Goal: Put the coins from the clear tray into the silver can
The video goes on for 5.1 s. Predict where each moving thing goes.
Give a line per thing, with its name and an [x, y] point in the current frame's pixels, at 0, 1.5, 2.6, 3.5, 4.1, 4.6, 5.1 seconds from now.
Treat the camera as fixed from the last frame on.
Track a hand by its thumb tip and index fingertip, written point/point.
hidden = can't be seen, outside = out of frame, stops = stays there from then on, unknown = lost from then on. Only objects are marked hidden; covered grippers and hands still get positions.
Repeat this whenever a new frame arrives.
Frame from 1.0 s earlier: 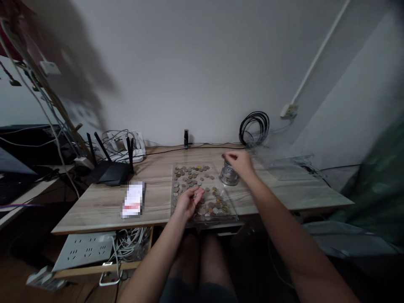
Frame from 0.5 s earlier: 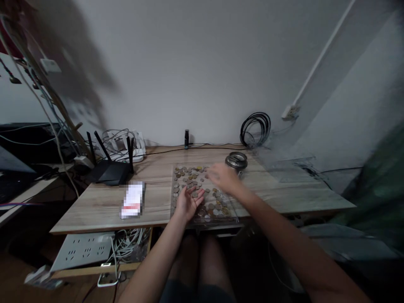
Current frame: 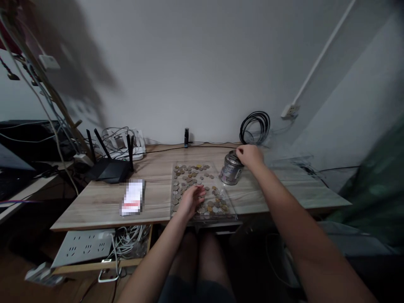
handful of coins: hidden [201, 206] [196, 197] [194, 199] [201, 199] [196, 198] [196, 198]
left hand: [198, 187]/[202, 187] [199, 215]/[204, 212] [195, 193]/[199, 188] [192, 184]/[197, 194] [203, 197]/[206, 195] [199, 190]/[199, 195] [199, 188]/[199, 192]
right hand: [237, 151]/[237, 153] [214, 216]/[206, 212] [218, 168]/[216, 169] [195, 195]/[194, 194] [235, 156]/[233, 155] [231, 156]/[230, 155] unknown

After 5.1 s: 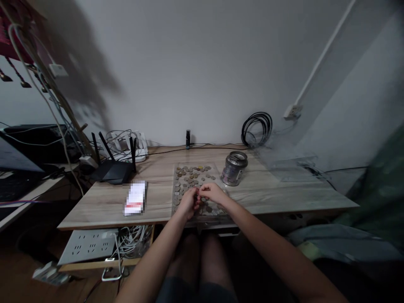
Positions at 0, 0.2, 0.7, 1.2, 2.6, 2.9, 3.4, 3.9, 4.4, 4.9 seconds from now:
left hand: [199, 188]/[199, 191] [200, 190]/[203, 191] [204, 193]/[204, 190] [199, 189]/[200, 187] [195, 189]/[197, 186] [193, 188]/[198, 186] [190, 186]/[198, 186] [189, 184]/[200, 185] [200, 190]/[205, 190] [197, 174]/[194, 170]

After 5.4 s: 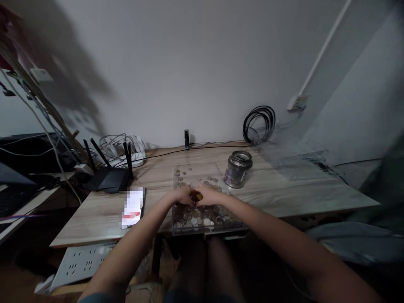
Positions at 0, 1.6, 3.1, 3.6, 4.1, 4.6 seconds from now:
handful of coins: [195, 196] [178, 210] [203, 205] [203, 203] [205, 209] [203, 207]
left hand: [193, 206]/[194, 203] [183, 194]/[185, 192] [202, 196]/[209, 196] [206, 191]/[208, 200] [210, 202]/[213, 199] [206, 195]/[211, 202]
right hand: [196, 206]/[193, 197] [184, 226]/[180, 225] [223, 171]/[221, 173] [212, 180]/[213, 180] [240, 152]/[242, 153] [212, 181]/[211, 184]

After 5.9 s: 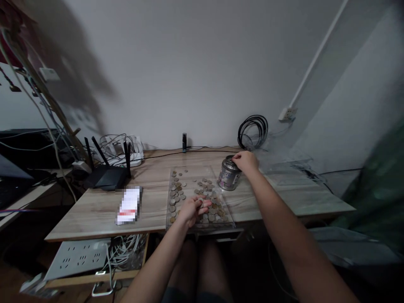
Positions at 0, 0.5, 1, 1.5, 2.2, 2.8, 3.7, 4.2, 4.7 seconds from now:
handful of coins: hidden hidden hidden hidden hidden [200, 212] [202, 212] [209, 210] [213, 198]
left hand: [203, 200]/[206, 196] [201, 198]/[204, 195] [199, 194]/[206, 194] [187, 188]/[198, 189] [204, 202]/[207, 198] [191, 222]/[194, 214] [195, 235]/[194, 235] unknown
right hand: [235, 158]/[235, 157] [201, 199]/[200, 199] [230, 158]/[228, 158] [201, 198]/[200, 196] [228, 160]/[229, 159] [208, 223]/[203, 213] [213, 221]/[207, 222] [214, 220]/[210, 221] [210, 205]/[211, 201]

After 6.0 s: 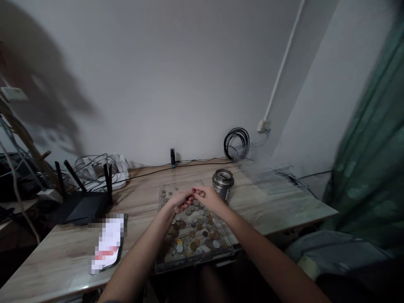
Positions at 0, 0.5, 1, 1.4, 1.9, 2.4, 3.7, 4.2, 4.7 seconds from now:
coin: hidden hidden [192, 193] [223, 172] [224, 174] [223, 176] hidden hidden hidden
left hand: [195, 191]/[194, 195] [196, 198]/[199, 199] [194, 194]/[194, 200] [196, 198]/[196, 198] [195, 195]/[194, 197] [196, 195]/[193, 197] [182, 182]/[194, 187] [193, 194]/[195, 192] [193, 244]/[198, 220]
right hand: [196, 193]/[193, 189] [224, 172]/[222, 170] [193, 195]/[190, 195] [223, 173]/[223, 172] [225, 177]/[225, 176] [225, 178]/[225, 178] [197, 186]/[195, 185] [223, 173]/[222, 173] unknown

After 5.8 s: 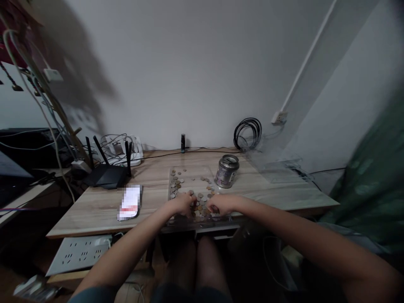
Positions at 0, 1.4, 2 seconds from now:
left hand: [191, 219]/[196, 207] [199, 191]/[203, 191] [196, 188]/[201, 193]
right hand: [222, 213]/[214, 215] [232, 158]/[233, 159] [200, 193]/[198, 194]

